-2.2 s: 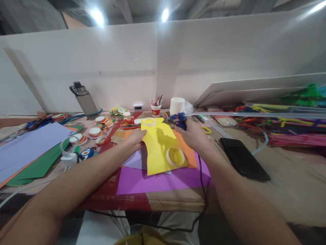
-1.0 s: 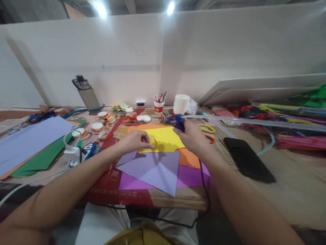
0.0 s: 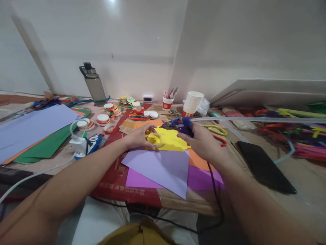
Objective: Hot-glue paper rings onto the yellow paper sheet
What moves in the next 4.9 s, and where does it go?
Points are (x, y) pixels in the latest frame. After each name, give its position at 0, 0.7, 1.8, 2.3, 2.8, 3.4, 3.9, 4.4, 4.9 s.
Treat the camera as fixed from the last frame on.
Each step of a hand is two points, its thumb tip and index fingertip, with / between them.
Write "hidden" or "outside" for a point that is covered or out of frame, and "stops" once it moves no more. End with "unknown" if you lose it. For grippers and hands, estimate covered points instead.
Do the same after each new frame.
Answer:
blue hot glue gun: (182, 126) (168, 135) (168, 136) (164, 136) (166, 136) (169, 137) stops
right hand: (179, 133)/(178, 129) (168, 141)/(167, 140) (168, 141)/(168, 141) (163, 141)/(165, 141) (166, 141)/(167, 141) (170, 142)/(170, 141) stops

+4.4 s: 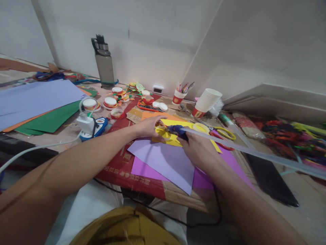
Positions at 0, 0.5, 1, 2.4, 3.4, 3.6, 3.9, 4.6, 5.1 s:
yellow paper sheet: (186, 133) (186, 133) (186, 133) (186, 133) (186, 133) (186, 133) (186, 133) (183, 134) (172, 116)
blue hot glue gun: (178, 131) (180, 130) (177, 129) (178, 127) (176, 126) (182, 126) (184, 126) (182, 128) (184, 119)
left hand: (164, 141)/(167, 118) (164, 141)/(168, 117) (164, 141)/(167, 117) (161, 140)/(168, 116) (161, 138)/(165, 116) (162, 141)/(167, 117) (160, 116)/(161, 114) (160, 122)/(159, 119) (153, 114)/(148, 112)
right hand: (179, 136)/(178, 136) (180, 135)/(180, 136) (177, 134)/(176, 133) (177, 134)/(177, 133) (175, 132)/(174, 130) (180, 132)/(179, 130) (183, 132)/(182, 130) (184, 134)/(183, 133) (185, 127)/(181, 124)

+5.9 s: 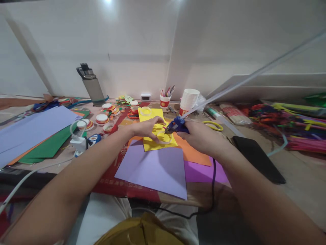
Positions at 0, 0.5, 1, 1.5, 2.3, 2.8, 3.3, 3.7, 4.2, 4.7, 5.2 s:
blue hot glue gun: (177, 125) (180, 128) (180, 128) (178, 129) (178, 128) (179, 127) (177, 128) (173, 130) stops
left hand: (159, 142)/(164, 125) (162, 145)/(168, 127) (161, 144)/(170, 125) (160, 144)/(165, 127) (157, 138)/(156, 134) stops
right hand: (180, 131)/(180, 132) (181, 133)/(182, 133) (181, 134)/(182, 135) (179, 134)/(179, 134) (178, 134)/(180, 135) (180, 132)/(181, 132) (178, 133)/(178, 132) (173, 135)/(173, 134) stops

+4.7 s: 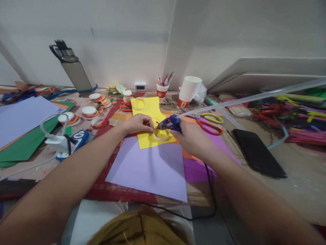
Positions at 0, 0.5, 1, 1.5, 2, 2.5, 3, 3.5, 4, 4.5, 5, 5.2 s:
right hand: (171, 130)/(173, 128) (170, 131)/(171, 128) (174, 129)/(175, 128) (171, 130)/(172, 129) (173, 130)/(174, 128) (174, 130)/(175, 128) (176, 128)/(177, 126) (173, 130)/(174, 128) (173, 129)/(173, 128) (177, 129)/(177, 127) (177, 130)/(176, 129) (180, 131)/(179, 128)

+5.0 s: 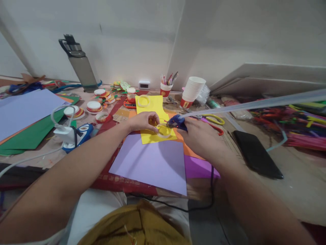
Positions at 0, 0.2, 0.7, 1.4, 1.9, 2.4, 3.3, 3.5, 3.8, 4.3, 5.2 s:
yellow paper sheet: (155, 118) (155, 118) (155, 118) (156, 118) (156, 110) (155, 105) (151, 122) stops
blue hot glue gun: (177, 122) (180, 122) (178, 120) (176, 120) (186, 114) (190, 110) (191, 112) (192, 112) (191, 114) (187, 115) (183, 115)
white paper ring: (165, 131) (165, 131) (165, 131) (166, 130) (171, 123) (174, 117) (176, 122) stops
left hand: (158, 133)/(158, 124) (158, 133)/(158, 124) (147, 106)/(143, 108) (144, 111)/(139, 105) (146, 109)/(143, 106) (145, 106)/(142, 101) (174, 127)/(168, 113) (179, 129)/(174, 109) (179, 127)/(173, 111) (180, 127)/(173, 112) (178, 127)/(173, 113)
right hand: (179, 128)/(179, 127) (182, 128)/(182, 126) (178, 126)/(178, 125) (176, 126)/(177, 125) (186, 119)/(186, 118) (190, 116)/(190, 116) (191, 119)/(191, 118) (193, 119)/(193, 118) (192, 119)/(193, 118) (188, 119)/(189, 118) (184, 120)/(185, 119)

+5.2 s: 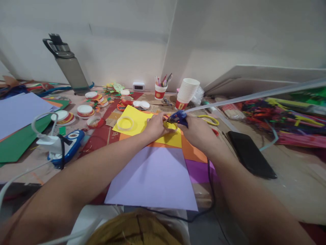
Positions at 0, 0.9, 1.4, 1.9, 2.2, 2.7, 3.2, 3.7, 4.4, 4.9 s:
yellow paper sheet: (146, 127) (146, 127) (146, 127) (146, 127) (146, 127) (146, 127) (150, 128) (151, 130) (147, 127) (146, 141)
blue hot glue gun: (178, 118) (178, 118) (178, 119) (185, 115) (184, 115) (183, 116) (182, 118) (181, 117) (188, 111) (184, 114)
white paper ring: (170, 127) (170, 126) (169, 127) (169, 127) (169, 127) (168, 126) (168, 126) (167, 126) (167, 116) (162, 123)
left hand: (173, 130)/(169, 116) (174, 130)/(167, 115) (175, 131)/(166, 115) (175, 132)/(167, 114) (176, 131)/(169, 115) (163, 116)/(161, 114) (150, 122)/(150, 119) (148, 128)/(152, 117) (151, 112)/(151, 113) (157, 125)/(158, 111)
right hand: (179, 123)/(180, 121) (178, 124)/(180, 123) (179, 123)/(180, 122) (185, 121)/(186, 120) (184, 122)/(185, 119) (185, 123)/(186, 120) (183, 124)/(184, 121) (182, 124)/(181, 121) (186, 117)/(186, 115) (183, 121)/(183, 119)

